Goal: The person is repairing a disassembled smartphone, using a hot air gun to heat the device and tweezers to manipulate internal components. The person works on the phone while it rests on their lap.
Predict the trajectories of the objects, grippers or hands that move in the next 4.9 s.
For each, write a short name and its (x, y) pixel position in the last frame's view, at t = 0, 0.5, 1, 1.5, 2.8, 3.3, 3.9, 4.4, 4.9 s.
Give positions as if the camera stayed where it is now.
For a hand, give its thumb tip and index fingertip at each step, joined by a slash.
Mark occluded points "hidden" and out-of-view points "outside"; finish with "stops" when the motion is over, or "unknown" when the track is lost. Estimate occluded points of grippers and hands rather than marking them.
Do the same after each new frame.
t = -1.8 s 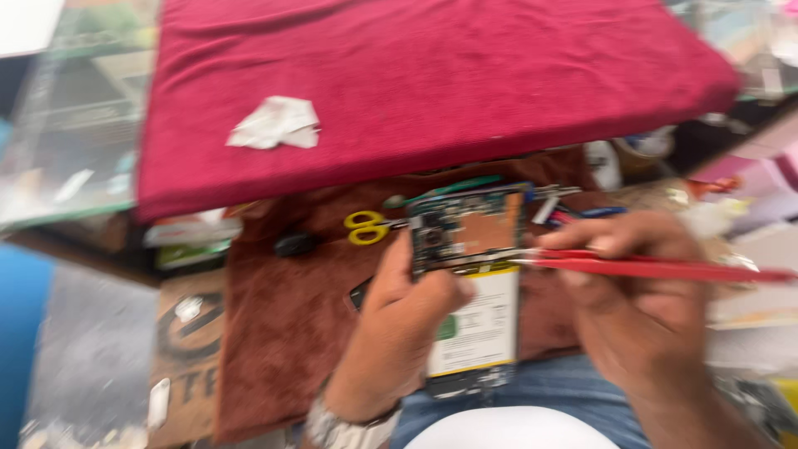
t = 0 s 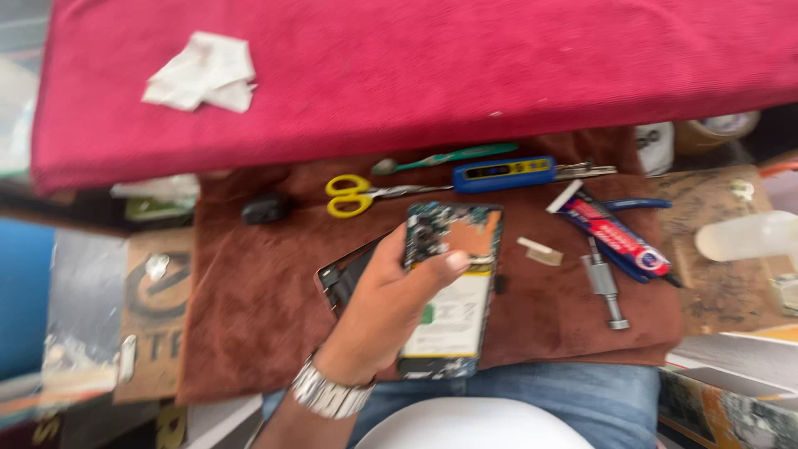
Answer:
opened smartphone with exposed battery: (449, 291) (350, 255) (388, 275) (432, 308) (419, 304) (416, 313) (424, 308) (431, 310) (431, 309)
slim gray electric screwdriver: hidden hidden hidden hidden (571, 29) outside (577, 15) stops
left hand: (451, 261)/(455, 239) (402, 254)/(393, 243) (424, 274)/(418, 263) (434, 263)/(443, 249) (389, 246)/(435, 230) (388, 248)/(434, 230) (392, 246)/(436, 234) (388, 242)/(440, 238) (393, 244)/(437, 241)
right hand: (785, 183)/(782, 175) outside outside (765, 61)/(743, 62) outside (453, 39)/outside (463, 16)/outside outside outside

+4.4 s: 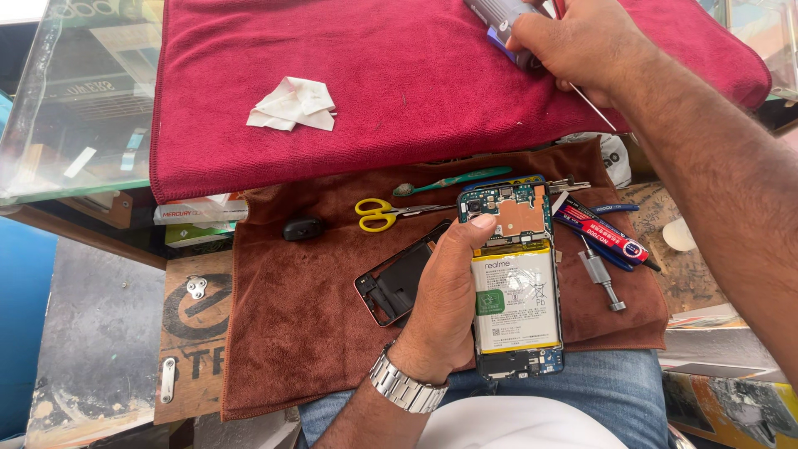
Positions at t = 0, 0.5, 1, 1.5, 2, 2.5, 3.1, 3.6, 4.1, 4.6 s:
opened smartphone with exposed battery: (512, 281) (512, 281) (511, 281) (512, 280) (510, 282) (525, 291) (535, 303) stops
red tweezers: (560, 9) (560, 5) outside (525, 132) (535, 51) (707, 211) (670, 277) (634, 264) (648, 274) (614, 270)
gray cylindrical rotary tool with long needle: (509, 25) (509, 25) (509, 18) (498, 50) (513, 20) (540, 37) stops
left hand: (478, 224)/(512, 225) (482, 225)/(508, 228) (479, 224)/(508, 227) (483, 222)/(509, 229) (482, 221)/(546, 237) (475, 222)/(560, 235) (502, 238)/(544, 252) (517, 243)/(554, 252) (502, 233)/(541, 254) (513, 238)/(544, 244)
right hand: (517, 40)/(524, 41) (511, 37)/(521, 20) (516, 26)/(527, 12) (523, 100)/(520, 52) (518, 66)/(534, 3) (747, 182)/(679, 212) (637, 271)/(619, 263) (623, 252)/(614, 260) (620, 266)/(611, 260) (610, 257)/(602, 262)

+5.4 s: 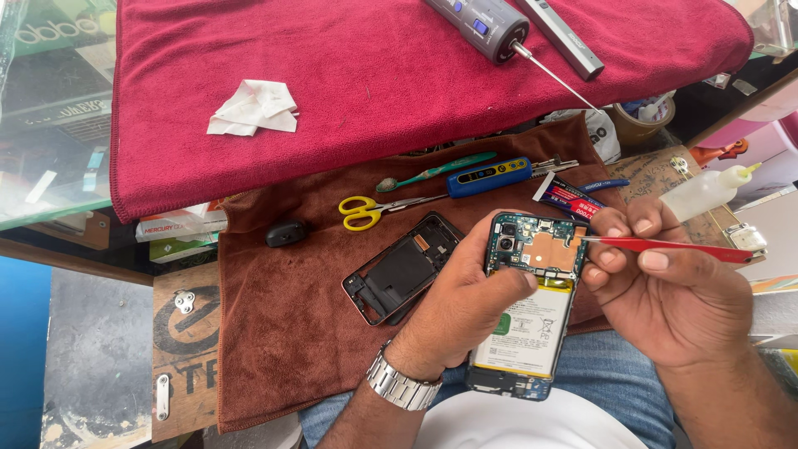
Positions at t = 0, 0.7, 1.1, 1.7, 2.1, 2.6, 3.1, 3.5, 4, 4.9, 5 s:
opened smartphone with exposed battery: (527, 306) (467, 255) (463, 252) (463, 264) (469, 281) (447, 319) (454, 315) (449, 319) (450, 327) (429, 331) (429, 331)
red tweezers: (667, 247) (622, 232) (551, 264) (548, 292) stops
slim gray electric screwdriver: (560, 34) (560, 34) (560, 34) (560, 34) (560, 34) (561, 26) (694, 198) (613, 257) (610, 234) (506, 252) (503, 252)
left hand: (534, 277)/(539, 235) (465, 222)/(455, 195) (459, 220)/(444, 190) (471, 224)/(456, 192) (486, 245)/(472, 212) (472, 309)/(466, 276) (474, 330)/(469, 270) (449, 301)/(466, 270) (451, 308)/(462, 264) (412, 297)/(394, 217) (412, 298)/(396, 217)
right hand: (656, 258)/(654, 239) (598, 253)/(599, 244) (553, 276)/(555, 264) (592, 286)/(607, 265) (580, 264)/(601, 256) (567, 73)/(600, 64) (786, 142)/(782, 127) (587, 253)/(623, 225) (572, 257)/(575, 235) (479, 276)/(481, 251) (474, 278)/(478, 252)

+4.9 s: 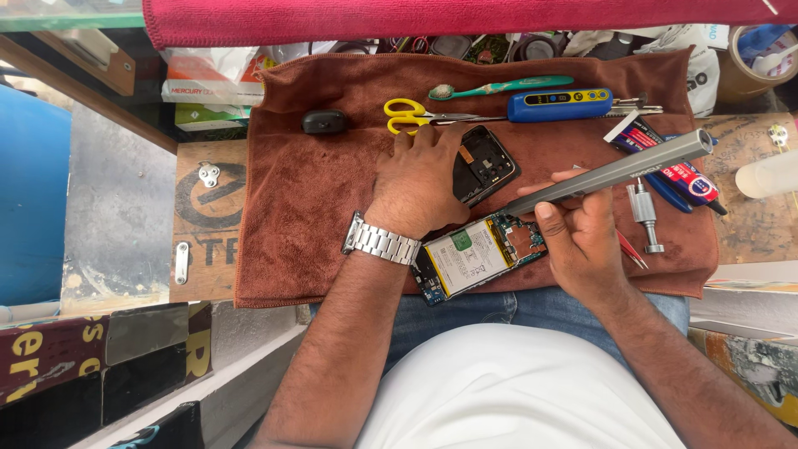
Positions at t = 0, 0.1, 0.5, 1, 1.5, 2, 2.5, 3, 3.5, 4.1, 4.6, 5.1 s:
slim gray electric screwdriver: (605, 175) (603, 173) (552, 156) (554, 157) (568, 161) (561, 158) (571, 170) (574, 175) (573, 177) (575, 175) (592, 177) (662, 134)
left hand: (456, 220)/(455, 125) (456, 221)/(457, 125) (461, 221)/(461, 120) (450, 218)/(462, 122) (451, 219)/(464, 124) (448, 220)/(462, 126) (464, 215)/(465, 126) (476, 192)/(493, 173) (473, 199)/(486, 173) (474, 203)/(479, 194) (480, 215)/(488, 200) (497, 221)/(499, 219)
right hand: (543, 208)/(553, 179) (538, 208)/(550, 179) (512, 200)/(516, 178) (518, 203)/(514, 175) (540, 196)/(527, 171) (533, 198)/(524, 175) (531, 202)/(524, 187) (535, 205)/(530, 188) (534, 206)/(529, 191) (537, 205)/(530, 190) (552, 202)/(549, 182) (642, 168)/(647, 146)

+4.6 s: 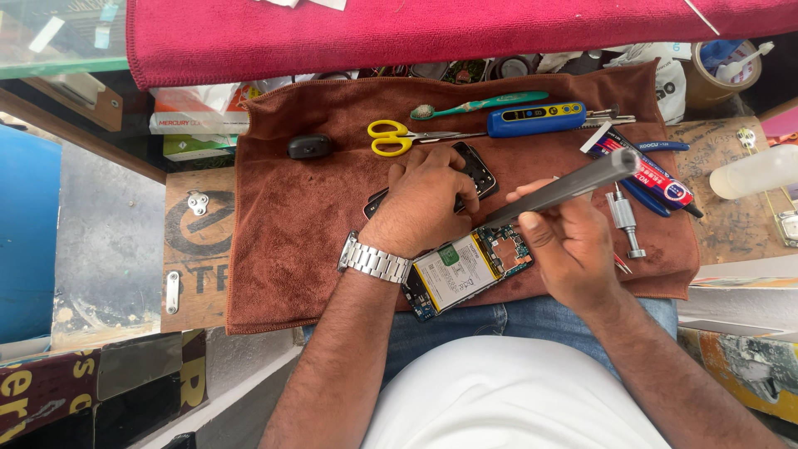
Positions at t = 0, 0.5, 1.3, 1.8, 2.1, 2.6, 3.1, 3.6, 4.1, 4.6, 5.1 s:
opened smartphone with exposed battery: (460, 269) (460, 269) (460, 269) (470, 267) (533, 242) (611, 257) (619, 268) (623, 274) (632, 284) (636, 295) (622, 271)
red tweezers: (620, 262) (620, 262) (607, 226) (703, 186) (792, 189) outside outside hidden hidden outside outside
slim gray electric screwdriver: (559, 191) (675, 133) outside stops
left hand: (462, 230)/(468, 216) (478, 236)/(479, 233) (467, 217)/(436, 207) (492, 280)/(504, 212) (569, 267)/(564, 163) (682, 237)/(660, 158) (699, 257)/(681, 185) (708, 268)/(687, 186) (722, 289)/(711, 219) (719, 294)/(709, 210) (708, 249)/(691, 170)
right hand: (526, 216)/(522, 196) (610, 179)/(613, 158) (600, 256)/(609, 241) (654, 216)/(643, 203) (703, 226)/(699, 199) outside outside outside outside outside outside

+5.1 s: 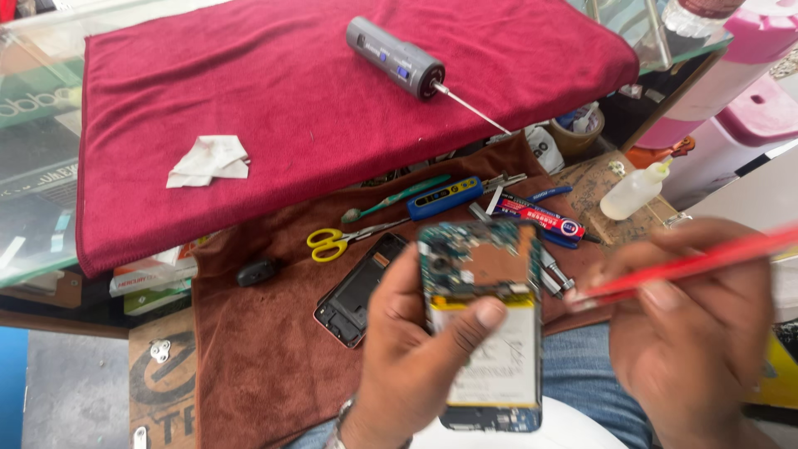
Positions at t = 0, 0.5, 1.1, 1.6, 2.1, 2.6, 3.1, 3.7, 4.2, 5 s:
opened smartphone with exposed battery: (485, 324) (405, 285) (465, 328) (464, 331) (464, 329) (472, 340) (407, 288) (446, 314) (434, 313) (440, 356)
red tweezers: (686, 268) (493, 259) hidden hidden hidden hidden (491, 277) (511, 254) (529, 233) hidden
small flat metal pry blade: hidden hidden hidden (509, 218) (528, 251) (515, 281) (498, 239) hidden hidden hidden
left hand: (499, 305)/(485, 250) (378, 235)/(383, 210) (458, 280)/(458, 256) (463, 285)/(458, 255) (467, 279)/(462, 253) (481, 294)/(455, 248) (375, 244)/(388, 221) (369, 257)/(429, 230) (329, 238)/(420, 226) (346, 261)/(453, 233)
right hand: (648, 277)/(654, 247) (503, 291)/(513, 283) (508, 268)/(512, 256) (503, 231)/(500, 223) (550, 271)/(540, 231) (532, 287)/(536, 264) (499, 239)/(500, 227) (503, 302)/(503, 261) (529, 262)/(514, 247) (515, 281)/(510, 260)

